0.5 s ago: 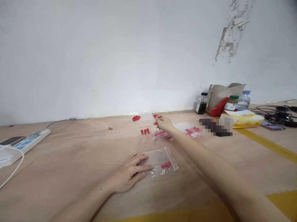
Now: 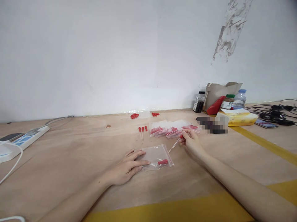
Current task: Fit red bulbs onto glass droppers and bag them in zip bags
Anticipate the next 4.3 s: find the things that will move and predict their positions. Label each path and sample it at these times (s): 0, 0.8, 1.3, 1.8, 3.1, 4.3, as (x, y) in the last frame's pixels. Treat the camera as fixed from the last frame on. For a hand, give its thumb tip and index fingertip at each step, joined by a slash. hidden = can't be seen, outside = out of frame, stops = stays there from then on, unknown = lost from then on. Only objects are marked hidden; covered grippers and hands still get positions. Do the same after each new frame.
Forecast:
glass dropper with red bulb: (175, 144) (161, 154) hidden hidden hidden hidden
glass dropper with red bulb: (147, 131) (147, 131) (147, 131) hidden (162, 152) hidden
glass dropper with red bulb: (143, 133) (143, 133) (143, 133) (143, 133) (143, 133) (148, 126)
left hand: (141, 167)/(150, 164) (142, 168)/(149, 154) (142, 168)/(150, 160) (142, 168)/(150, 160) unknown
right hand: (182, 131)/(183, 132) (167, 154)/(167, 153) (161, 133)/(160, 133) unknown

